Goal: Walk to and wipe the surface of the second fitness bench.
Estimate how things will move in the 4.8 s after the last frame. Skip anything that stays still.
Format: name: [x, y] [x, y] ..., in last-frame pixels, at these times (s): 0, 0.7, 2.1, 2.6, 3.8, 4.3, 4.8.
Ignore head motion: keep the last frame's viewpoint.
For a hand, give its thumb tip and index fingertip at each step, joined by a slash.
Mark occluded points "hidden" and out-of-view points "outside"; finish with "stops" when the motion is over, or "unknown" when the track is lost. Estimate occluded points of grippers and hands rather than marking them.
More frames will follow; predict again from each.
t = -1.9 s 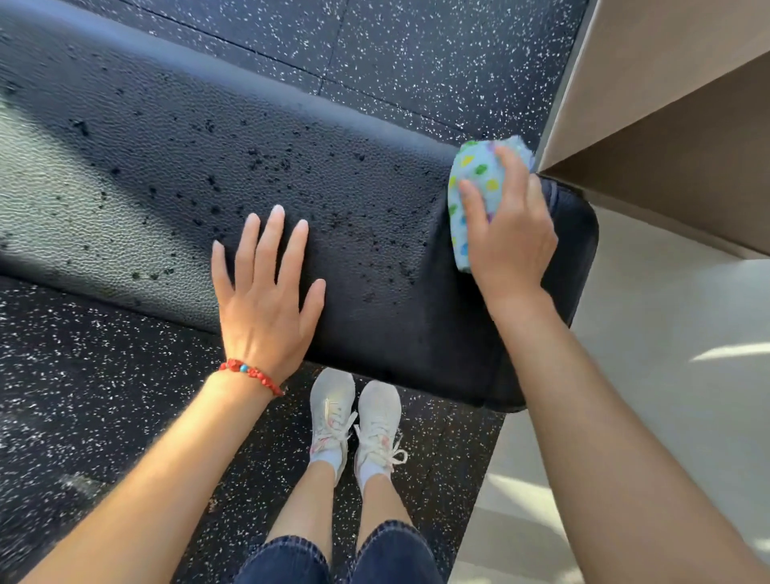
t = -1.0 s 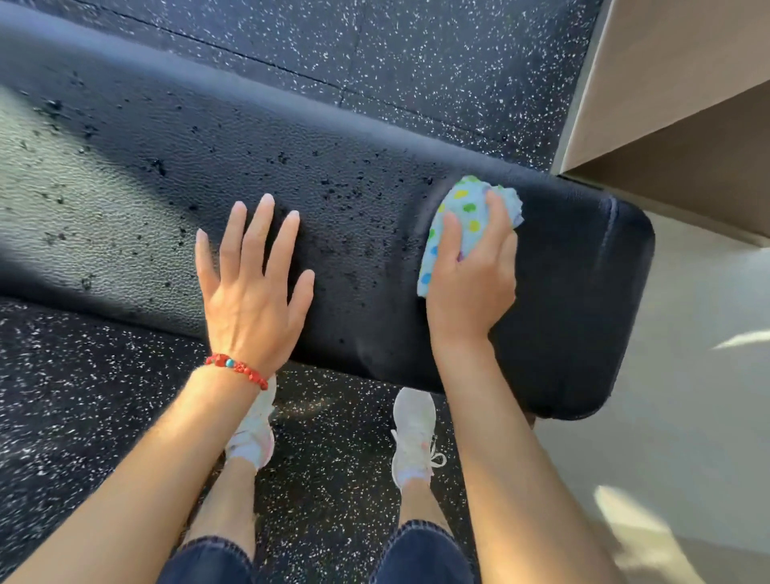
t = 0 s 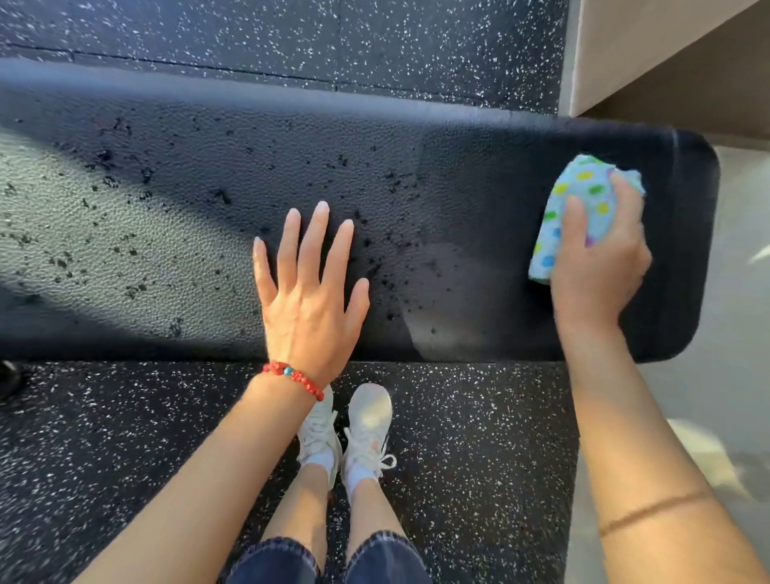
light blue polka-dot cloth: [580, 214] [580, 288] [298, 271] [326, 255] [247, 138] [229, 148] [147, 144]
left hand: [354, 276]/[341, 220] [308, 292]/[292, 242] [219, 277]/[200, 223] [163, 270]/[142, 218] [109, 260]/[90, 206] outside outside
right hand: [578, 196]/[617, 171] [572, 278]/[608, 254] [282, 251]/[310, 225] [300, 235]/[339, 213] [215, 110]/[252, 71] [206, 125]/[250, 90] [116, 116]/[162, 79]

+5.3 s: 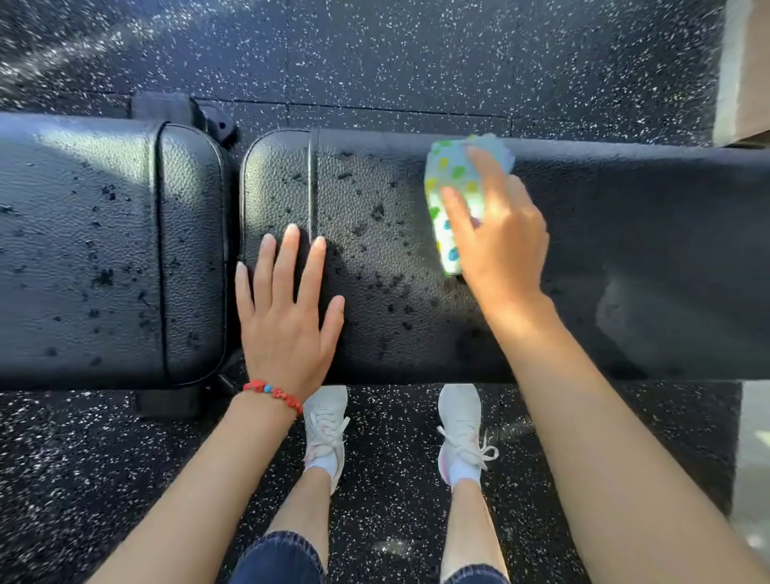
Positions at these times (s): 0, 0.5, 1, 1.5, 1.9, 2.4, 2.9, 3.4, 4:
light blue polka-dot cloth: [463, 199] [396, 253] [454, 302] [603, 323] [666, 336] [412, 315] [387, 315] [375, 260] [355, 183]
left hand: [332, 288]/[311, 236] [332, 300]/[314, 249] [358, 327]/[343, 275] [370, 336]/[357, 286] [369, 336]/[357, 288] [311, 329]/[286, 280] [217, 301]/[190, 252] [207, 291]/[181, 239] [191, 270]/[167, 218]
right hand: [454, 186]/[475, 153] [384, 242]/[394, 216] [440, 294]/[460, 263] [592, 315]/[614, 285] [656, 323]/[683, 301] [396, 303]/[415, 280] [365, 298]/[396, 274] [360, 244]/[393, 215] [340, 161]/[370, 129]

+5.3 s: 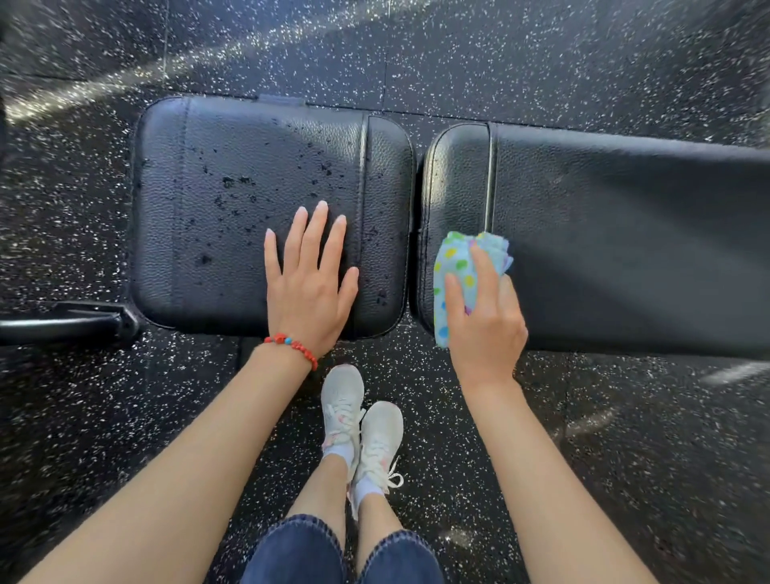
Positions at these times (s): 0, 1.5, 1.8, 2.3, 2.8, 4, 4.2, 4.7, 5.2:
light blue polka-dot cloth: [468, 283] [339, 256] [320, 220] [322, 222] [259, 148] [252, 268] [335, 280] [311, 306] [230, 351]
left hand: [350, 264]/[335, 219] [262, 269]/[243, 224] [239, 268]/[214, 224] [212, 259]/[194, 211] [195, 262]/[179, 211] [148, 285]/[139, 240] [155, 289]/[148, 242] [158, 300]/[149, 250] [24, 346]/[31, 281]
right hand: [452, 271]/[472, 245] [317, 247]/[332, 219] [295, 211]/[313, 186] [300, 204]/[322, 179] [241, 127]/[270, 93] [243, 253]/[270, 230] [320, 267]/[355, 250] [292, 290]/[322, 268] [214, 321]/[247, 285]

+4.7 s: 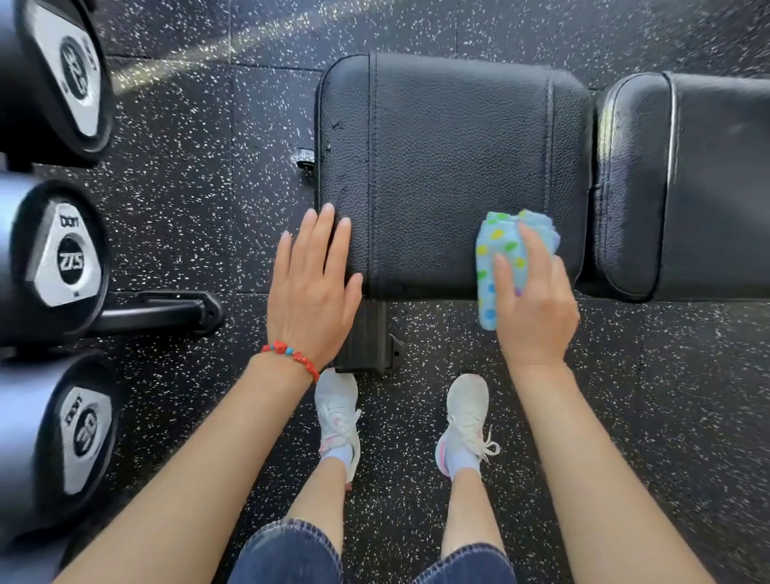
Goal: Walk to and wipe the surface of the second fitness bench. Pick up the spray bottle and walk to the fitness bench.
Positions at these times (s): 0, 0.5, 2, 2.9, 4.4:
light blue polka-dot cloth: [513, 265] [528, 299] hidden hidden hidden
left hand: [352, 268]/[337, 219] [315, 307]/[295, 244] unknown
right hand: [497, 249]/[519, 227] [519, 269]/[541, 232] unknown

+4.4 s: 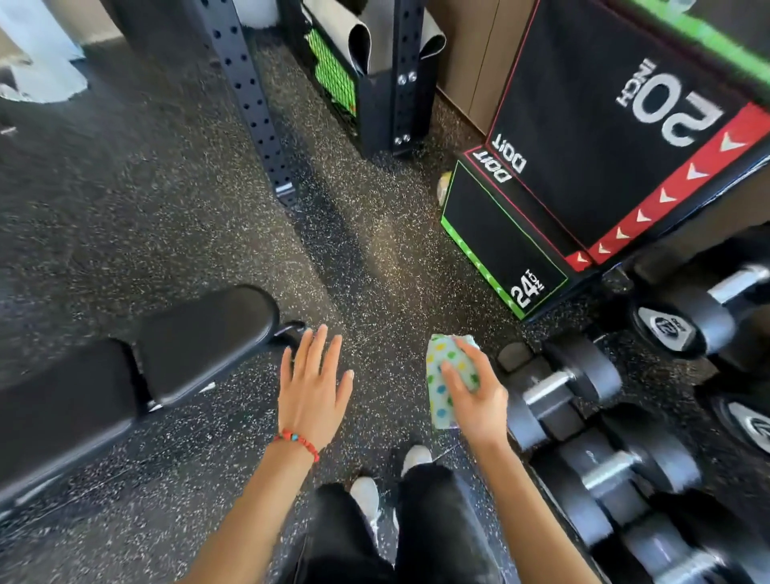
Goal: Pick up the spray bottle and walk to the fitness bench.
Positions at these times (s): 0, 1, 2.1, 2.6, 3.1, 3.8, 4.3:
light blue polka-dot cloth: [451, 378] [552, 122] [720, 11] [715, 21] [690, 67] [546, 188] [429, 308]
clear spray bottle: hidden outside outside outside outside [597, 152] [499, 285]
left hand: [348, 369]/[334, 347] [491, 109]/[484, 106] outside outside outside [607, 153]/[602, 165] [491, 298]/[495, 297]
right hand: [447, 362]/[455, 338] [551, 115]/[566, 96] [726, 2]/outside [724, 13]/[747, 4] [707, 59]/[729, 62] [562, 194]/[580, 197] [441, 323]/[444, 335]

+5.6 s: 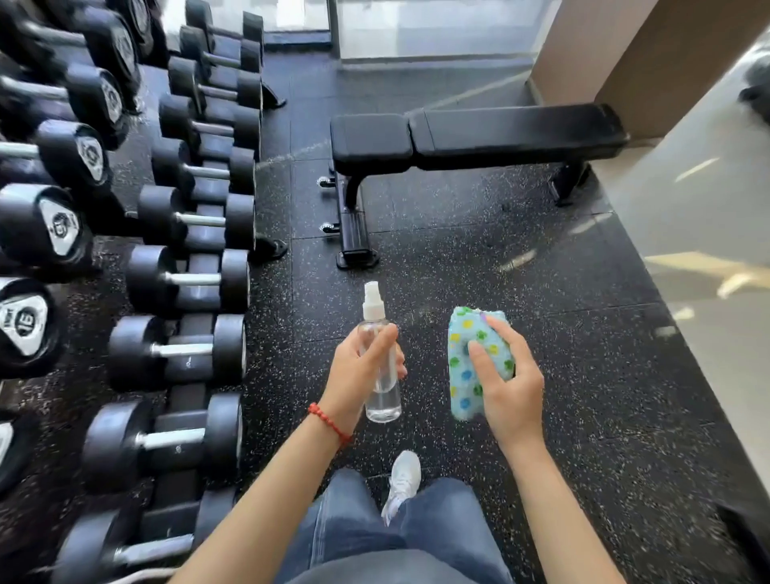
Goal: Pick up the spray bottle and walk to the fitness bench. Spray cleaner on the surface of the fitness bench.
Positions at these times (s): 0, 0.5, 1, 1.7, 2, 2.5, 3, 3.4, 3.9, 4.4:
light blue polka-dot cloth: [476, 359] [475, 219] [452, 107] [471, 31] [454, 25] [444, 11] [449, 13] [446, 31] [445, 37] [444, 37]
clear spray bottle: [379, 358] [418, 206] [395, 103] [416, 31] [404, 4] outside outside [391, 32] [385, 47] [383, 49]
left hand: [398, 328]/[399, 334] [422, 186]/[430, 194] [416, 87]/[403, 94] [428, 20]/[422, 23] outside/[407, 10] outside outside/[405, 5] [373, 17]/[391, 23] [372, 34]/[387, 39] [372, 41]/[387, 39]
right hand: [472, 342]/[484, 317] [470, 207]/[479, 191] [448, 102]/[455, 81] [466, 27]/[469, 13] [449, 22]/[450, 10] [439, 10]/outside [443, 16]/outside [441, 31]/[441, 19] [441, 36]/[441, 27] [440, 36]/[441, 27]

